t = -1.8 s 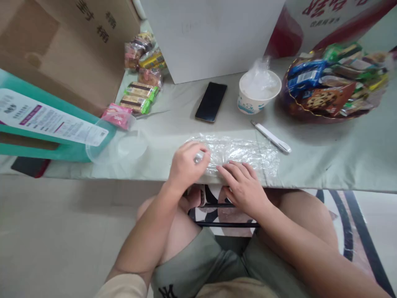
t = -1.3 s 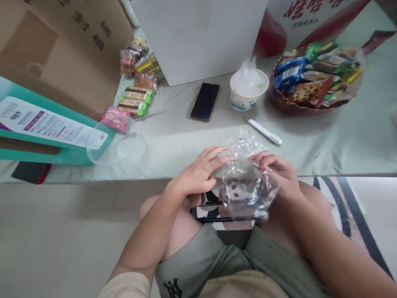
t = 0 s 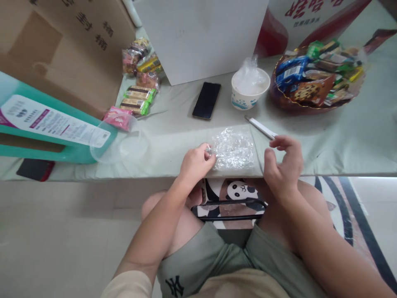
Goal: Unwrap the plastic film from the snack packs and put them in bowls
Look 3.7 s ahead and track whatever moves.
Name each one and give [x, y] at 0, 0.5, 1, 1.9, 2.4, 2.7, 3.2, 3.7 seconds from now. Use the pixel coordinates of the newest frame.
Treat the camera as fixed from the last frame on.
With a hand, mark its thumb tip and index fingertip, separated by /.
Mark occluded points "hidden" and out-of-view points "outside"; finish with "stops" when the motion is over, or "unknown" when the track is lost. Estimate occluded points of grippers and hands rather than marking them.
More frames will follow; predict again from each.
clear plastic film: [233, 151] [234, 150] [237, 153] [240, 149] [262, 141] [232, 143] [242, 147] [279, 123]
left hand: [212, 156]/[213, 150] [223, 168]/[233, 161] [228, 155]/[229, 156] [223, 149]/[225, 143] [256, 137]/[252, 135] [236, 140]/[231, 143] [243, 143]/[240, 147] [273, 123]/[269, 129]
right hand: [263, 150]/[266, 138] [242, 165]/[240, 161] [249, 157]/[251, 158] [249, 149]/[256, 141] [256, 141]/[257, 139] [237, 143]/[240, 141] [239, 147]/[243, 148] [269, 128]/[266, 132]

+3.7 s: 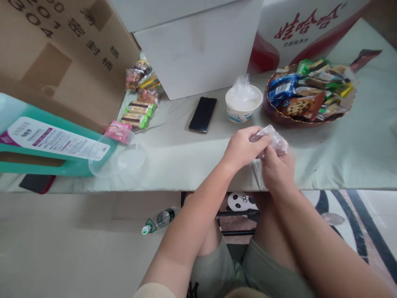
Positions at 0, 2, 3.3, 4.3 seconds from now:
paper bowl of crumpled film: [243, 103] [243, 103] [284, 64] outside
brown bowl of assorted snacks: [309, 94] [309, 94] [321, 92] [361, 81]
left hand: [267, 139]/[263, 145] [238, 124]/[235, 129] [274, 83]/[266, 72] [352, 33]/[343, 33]

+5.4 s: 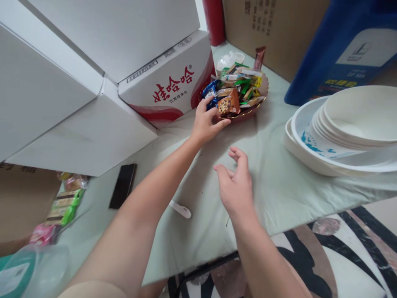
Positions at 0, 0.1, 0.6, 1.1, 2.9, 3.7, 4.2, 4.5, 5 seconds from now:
brown bowl of assorted snacks: [236, 92] [237, 89] [249, 69] [248, 67] hidden hidden hidden hidden [249, 75]
clear plastic bowl: [37, 272] [37, 272] [37, 272] [37, 272] [37, 272] [37, 272] [29, 295] [42, 225] [182, 169]
left hand: [231, 123]/[218, 121] [235, 116]/[222, 116] [259, 89]/[249, 91] [247, 89]/[249, 89] [55, 258]/[57, 259] [42, 266]/[44, 266] unknown
right hand: [218, 165]/[227, 150] [212, 166]/[221, 151] [251, 157]/[246, 158] [247, 159]/[244, 161] unknown

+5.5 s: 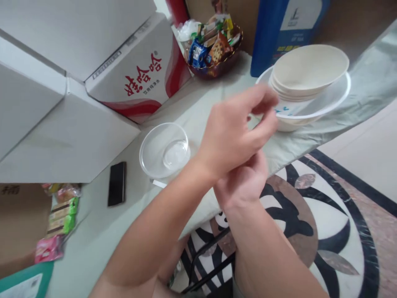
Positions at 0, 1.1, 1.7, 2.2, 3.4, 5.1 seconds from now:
empty white paper bowl: [310, 70] [140, 88] [125, 171] [125, 171] [127, 177] [135, 178]
white utility knife: [159, 184] [159, 184] [159, 184] [155, 205] [157, 212] hidden
pair of green-edged wafer packs: [61, 222] [61, 222] [61, 222] [61, 222] [61, 222] [82, 224]
left hand: [262, 114]/[278, 114] [118, 141]/[126, 126] [106, 201]/[101, 191] [131, 204]/[121, 193] [133, 190]/[137, 187] outside

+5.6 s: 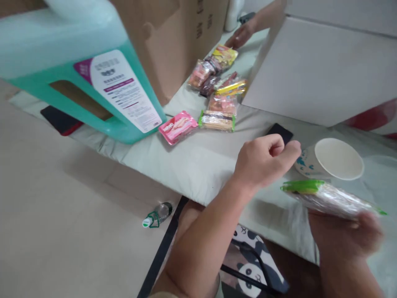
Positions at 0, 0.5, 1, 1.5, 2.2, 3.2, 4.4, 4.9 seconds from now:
white utility knife: hidden hidden [342, 213] [381, 210] [338, 204] outside stops
pair of green-edged wafer packs: [332, 199] [356, 205] [373, 166] [322, 161] [281, 134] [298, 199] [302, 195] [297, 198]
clear plastic film: [332, 201] [349, 207] [362, 166] [316, 162] [278, 134] [297, 199] [306, 197] [302, 187]
left hand: [299, 145]/[271, 159] [368, 227]/[353, 207] outside/[349, 154] [328, 169]/[313, 146] [292, 142]/[279, 116] [285, 198]/[290, 189] [259, 166]/[260, 151] [281, 151]/[276, 163]
right hand: [355, 203]/[319, 178] [378, 218]/[364, 207] [332, 220]/[326, 218] [347, 218]/[335, 223] [311, 208]/[301, 208] [305, 208]/[304, 188] [369, 228]/[357, 220] [350, 201]/[346, 202]

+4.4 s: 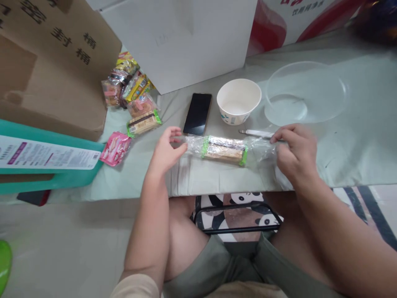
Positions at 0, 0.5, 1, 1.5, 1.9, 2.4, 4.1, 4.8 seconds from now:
pair of green-edged wafer packs: [225, 151] [223, 155] [215, 155] [207, 159] [209, 158] [206, 159] [298, 97] [298, 97]
clear plastic film: [228, 150] [218, 145] [212, 143] [204, 156] [204, 167] [204, 168] [181, 169] [182, 182]
left hand: [185, 146]/[182, 133] [186, 126]/[191, 137] [182, 122]/[183, 136] [168, 134]/[171, 142] [171, 130]/[173, 141] [187, 158]/[181, 162] [154, 135]/[161, 146] [145, 139]/[177, 157]
right hand: [280, 147]/[272, 146] [256, 134]/[256, 136] [216, 160]/[208, 144] [217, 155]/[215, 159] [214, 186]/[215, 186] [212, 168]/[202, 151] [241, 157]/[231, 135] [207, 153]/[203, 147]

